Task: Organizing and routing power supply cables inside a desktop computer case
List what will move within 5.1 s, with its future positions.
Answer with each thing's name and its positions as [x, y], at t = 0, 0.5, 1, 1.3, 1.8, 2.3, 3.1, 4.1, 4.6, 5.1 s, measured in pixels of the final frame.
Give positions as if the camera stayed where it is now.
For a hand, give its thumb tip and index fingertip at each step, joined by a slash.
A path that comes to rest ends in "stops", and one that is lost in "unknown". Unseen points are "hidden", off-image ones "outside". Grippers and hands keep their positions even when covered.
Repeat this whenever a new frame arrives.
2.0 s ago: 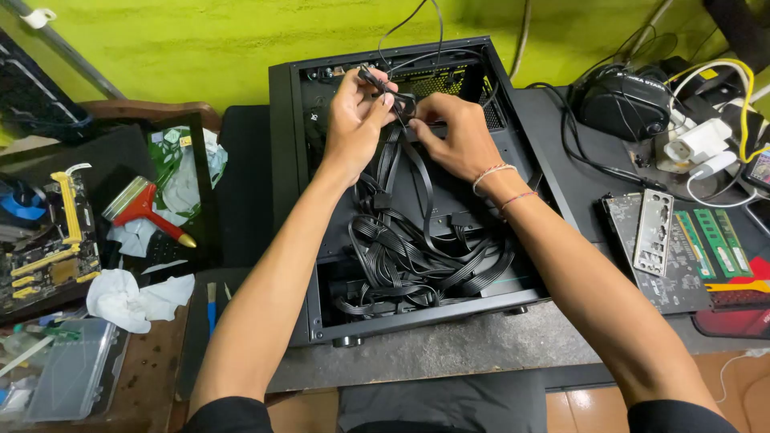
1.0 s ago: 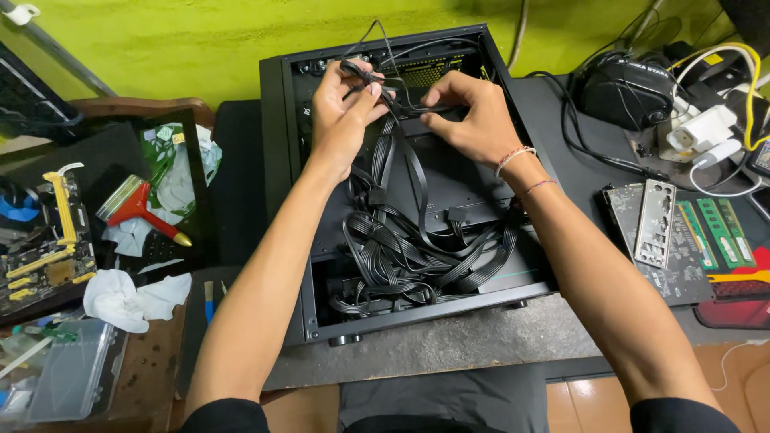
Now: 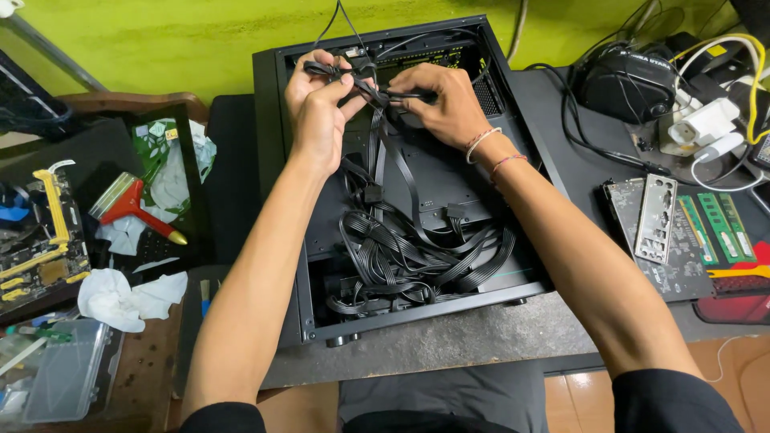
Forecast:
thin black cable bundle: [365, 89] [365, 105] [358, 106] [356, 105] [358, 105] [360, 106] [374, 103] [400, 92] [400, 99] [406, 105]
left hand: [351, 80]/[332, 66] [355, 117]/[350, 96] [344, 114]/[340, 96] [343, 113]/[337, 94] [349, 115]/[342, 98] [351, 115]/[345, 98] [365, 104]/[365, 91] [390, 91]/[393, 78] [389, 87]/[397, 80] [405, 102]/[400, 81]
right hand: [392, 102]/[393, 93] [425, 92]/[390, 87] [395, 88]/[391, 103] [399, 90]/[399, 102] [391, 94]/[393, 100] [390, 74]/[388, 86] [403, 42]/[404, 52] [420, 90]/[416, 94] [405, 124]/[412, 98] [415, 104]/[419, 108]

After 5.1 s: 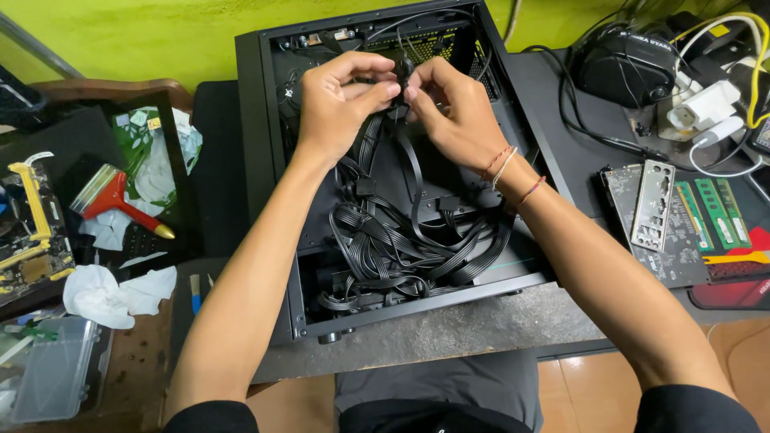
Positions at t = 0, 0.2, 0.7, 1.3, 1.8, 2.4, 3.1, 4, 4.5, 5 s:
thin black cable bundle: [399, 91] [398, 84] [401, 86] [401, 86] [400, 74] [401, 85] [411, 91] [413, 88] [405, 82] [400, 87]
left hand: [398, 89]/[393, 66] [391, 77]/[372, 75] [421, 98]/[396, 91] [392, 91]/[395, 96] [397, 86]/[392, 77] [396, 97]/[391, 83] [402, 100]/[400, 92] [407, 106]/[407, 87] [398, 98]/[399, 80] [399, 91]/[394, 81]
right hand: [409, 91]/[413, 95] [401, 100]/[410, 88] [407, 90]/[413, 93] [395, 107]/[409, 97] [399, 100]/[404, 85] [408, 98]/[403, 83] [407, 110]/[419, 91] [413, 113]/[421, 95] [402, 115]/[412, 99] [416, 107]/[420, 93]

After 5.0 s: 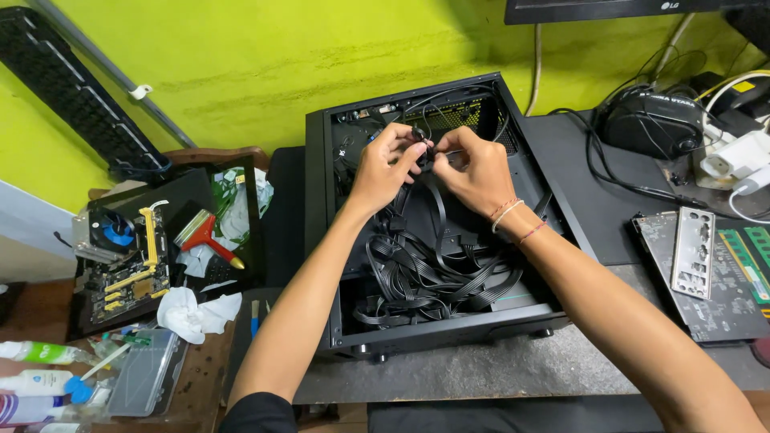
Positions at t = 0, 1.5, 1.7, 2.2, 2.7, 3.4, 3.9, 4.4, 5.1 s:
left hand: [422, 147]/[419, 140] [425, 152]/[435, 136] [419, 148]/[433, 132] [418, 149]/[428, 134] [421, 150]/[427, 139] [422, 154]/[430, 141] [426, 158]/[432, 148] [422, 152]/[431, 140] [430, 158]/[436, 147]
right hand: [437, 159]/[440, 148] [434, 151]/[431, 166] [431, 150]/[426, 161] [428, 160]/[422, 162] [433, 149]/[427, 159] [436, 154]/[440, 154] [439, 158]/[439, 150] [436, 157]/[439, 152] [438, 154]/[439, 162]

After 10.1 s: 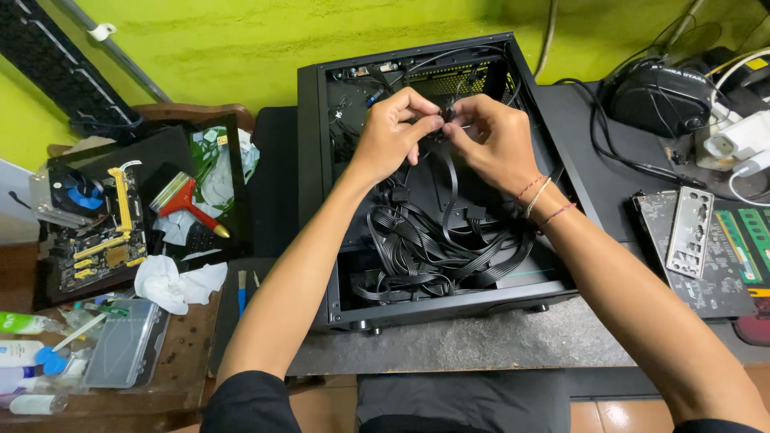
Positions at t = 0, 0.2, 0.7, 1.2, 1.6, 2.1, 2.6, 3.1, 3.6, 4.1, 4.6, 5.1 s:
left hand: [437, 123]/[438, 110] [435, 116]/[439, 98] [434, 122]/[437, 117] [440, 139]/[442, 130] [439, 132]/[442, 107] [437, 126]/[449, 113] [437, 128]/[445, 111] [440, 129]/[448, 117] [439, 129]/[451, 117] [436, 123]/[435, 116] [437, 134]/[439, 126] [434, 132]/[441, 115]
right hand: [454, 127]/[452, 112] [452, 125]/[450, 115] [449, 122]/[451, 119] [465, 113]/[460, 107] [462, 122]/[458, 120] [454, 145]/[452, 141] [456, 137]/[452, 132] [450, 132]/[455, 130] [454, 125]/[449, 125] [448, 134]/[457, 122] [452, 116]/[459, 101] [454, 121]/[447, 127]

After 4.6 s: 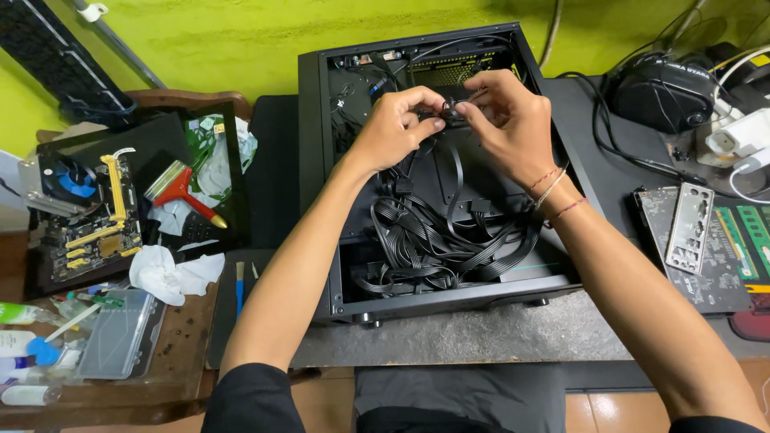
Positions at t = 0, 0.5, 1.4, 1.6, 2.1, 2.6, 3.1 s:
thin black cable bundle: [450, 112] [450, 112] [454, 114] [458, 115] [465, 122] [463, 118] hidden
black twist tie: [457, 103] [469, 104] [463, 108] [466, 107] [463, 107] [463, 98] [506, 118]
left hand: [444, 124]/[446, 116] [441, 121]/[448, 104] [444, 117]/[450, 102] [452, 125]/[454, 102] [455, 127]/[459, 113] [458, 104]/[447, 96] [501, 120]/[498, 101]
right hand: [460, 105]/[469, 89] [461, 111]/[454, 117] [466, 107]/[458, 131] [476, 104]/[461, 121] [470, 110]/[461, 106] [482, 101]/[471, 101] [512, 134]/[513, 126]

